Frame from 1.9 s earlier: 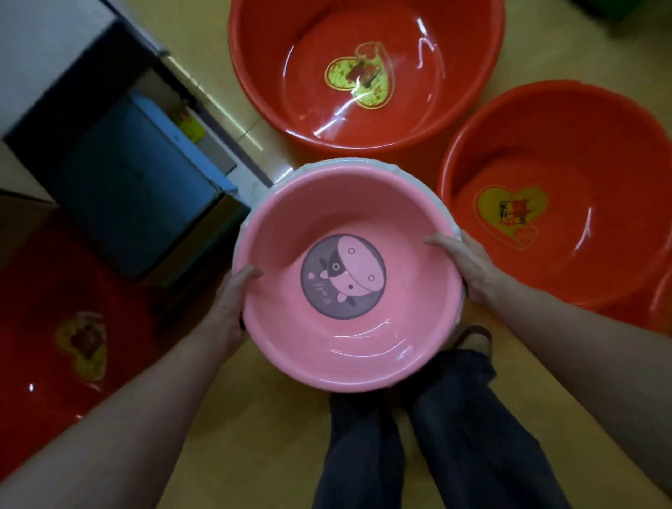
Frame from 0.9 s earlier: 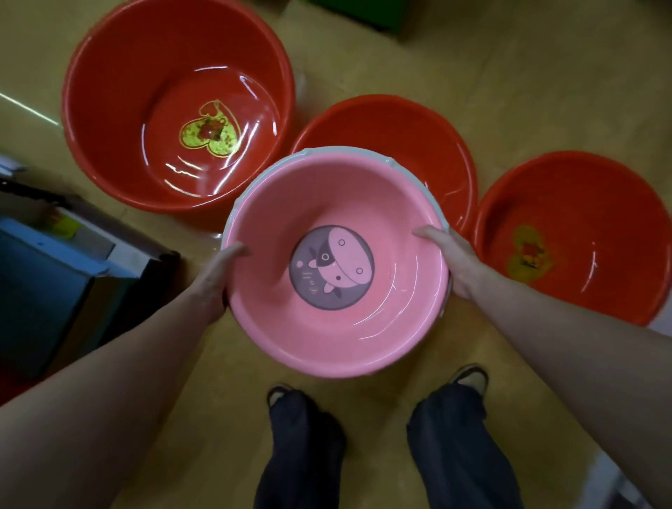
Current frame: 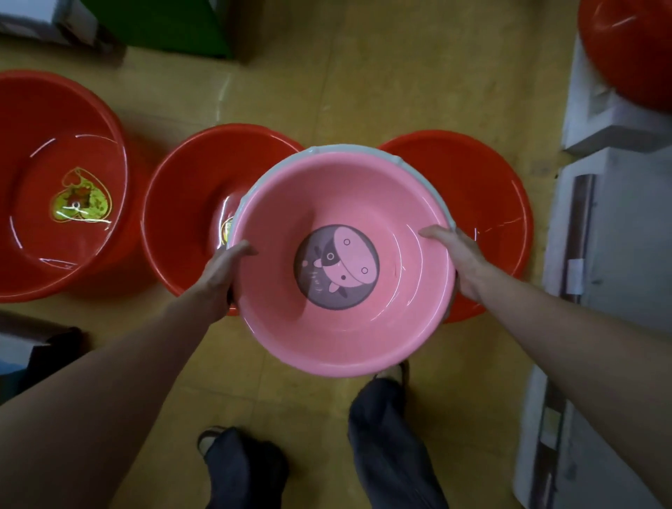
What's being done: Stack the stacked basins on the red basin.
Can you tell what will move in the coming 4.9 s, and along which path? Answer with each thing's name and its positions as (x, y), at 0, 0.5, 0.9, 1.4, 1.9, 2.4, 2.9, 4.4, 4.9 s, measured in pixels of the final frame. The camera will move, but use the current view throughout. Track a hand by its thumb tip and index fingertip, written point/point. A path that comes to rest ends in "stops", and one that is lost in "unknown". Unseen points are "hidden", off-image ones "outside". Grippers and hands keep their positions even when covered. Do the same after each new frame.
pink cow-print basin nested in a pale blue basin: (342, 261) (416, 234) (436, 221) (444, 219) (434, 222) (431, 223) (431, 226) (444, 228) (438, 212)
medium red basin: (467, 215) (467, 215) (467, 215) (467, 215) (467, 215) (467, 215) (467, 215) (406, 250) (403, 249)
left hand: (259, 251)/(259, 248) (345, 214)/(338, 217) (373, 188)/(360, 191) (388, 199)/(376, 198) (384, 210)/(371, 204) (382, 213)/(362, 209) (385, 216)/(344, 231) (377, 208)/(343, 221) (353, 200)/(308, 224)
right hand: (418, 235)/(422, 229) (495, 213)/(494, 212) (512, 212)/(512, 212) (504, 219)/(502, 219) (488, 221)/(487, 219) (481, 220)/(484, 218) (532, 228)/(552, 236) (528, 211)/(532, 212) (533, 167)/(532, 164)

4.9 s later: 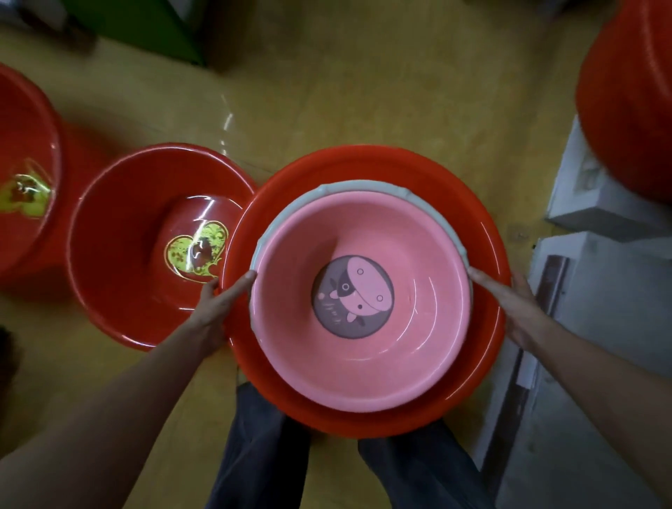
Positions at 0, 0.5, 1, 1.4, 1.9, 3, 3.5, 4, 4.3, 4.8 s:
pink cow-print basin nested in a pale blue basin: (360, 296) (235, 274) (115, 281) (83, 273) (128, 254) (160, 249) (170, 248) (161, 245) (121, 238) (2, 204)
medium red basin: (365, 291) (241, 269) (123, 277) (91, 268) (130, 245) (158, 239) (166, 239) (159, 237) (122, 232) (12, 199)
left hand: (257, 273)/(226, 276) (98, 266)/(89, 284) outside/(5, 317) outside (35, 306)/(60, 323) (72, 290)/(102, 311) (74, 287)/(103, 309) (66, 293)/(94, 302) (4, 296)/(49, 306) outside
right hand: (467, 269)/(481, 253) (333, 221)/(382, 200) (171, 203)/(250, 181) (119, 189)/(196, 169) (152, 173)/(193, 162) (191, 153)/(228, 158) (221, 167)/(237, 169) (214, 154)/(231, 157) (165, 125)/(189, 135) (16, 44)/(69, 52)

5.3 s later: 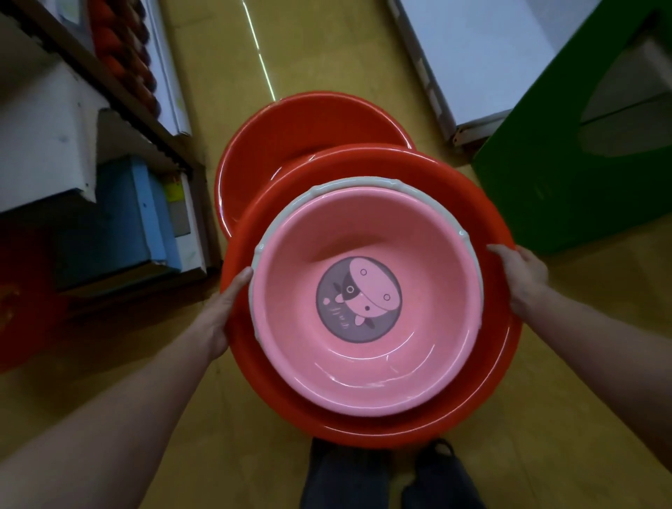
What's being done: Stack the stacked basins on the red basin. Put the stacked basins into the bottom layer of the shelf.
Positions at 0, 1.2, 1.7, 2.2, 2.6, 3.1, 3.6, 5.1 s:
pink cow-print basin nested in a pale blue basin: (365, 298) (320, 174) (316, 180) (318, 187) (321, 193) (318, 191) (319, 194) (313, 172)
medium red basin: (372, 296) (322, 168) (317, 173) (320, 179) (322, 185) (319, 183) (320, 186) (314, 162)
large deep red basin with gold heart: (310, 136) (310, 136) (310, 136) (310, 136) (310, 136) (310, 136) (310, 136) (314, 160)
left hand: (257, 268)/(261, 275) (236, 163)/(241, 176) (241, 172)/(246, 185) (254, 187)/(256, 194) (258, 196)/(260, 200) (255, 199)/(258, 201) (228, 192)/(238, 196) (177, 181)/(194, 204)
right hand: (486, 243)/(502, 243) (393, 117)/(409, 119) (380, 130)/(397, 137) (379, 143)/(400, 143) (380, 148)/(399, 148) (378, 150)/(395, 148) (387, 147)/(399, 151) (416, 96)/(421, 129)

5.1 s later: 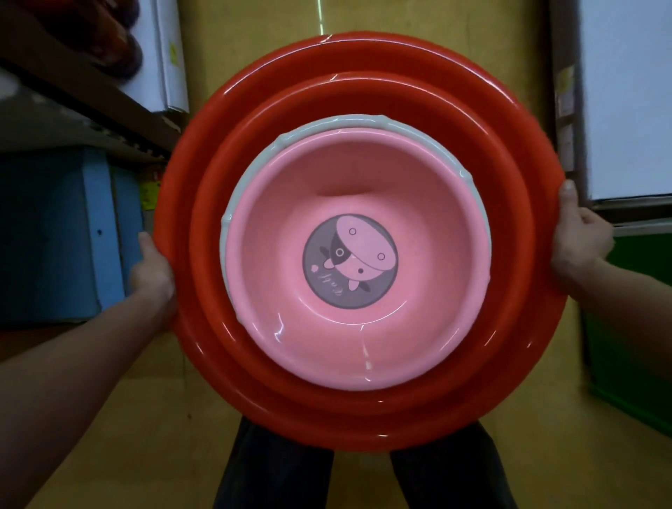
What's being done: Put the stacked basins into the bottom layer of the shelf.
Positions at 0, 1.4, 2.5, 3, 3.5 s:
pink cow-print basin nested in a pale blue basin: (356, 254) outside outside outside outside
medium red basin: (362, 245) outside outside outside outside
large deep red basin with gold heart: (363, 241) outside outside outside outside
left hand: (139, 231)/(169, 251) outside outside unknown
right hand: (571, 182)/(549, 224) (663, 217)/(577, 224) outside outside outside

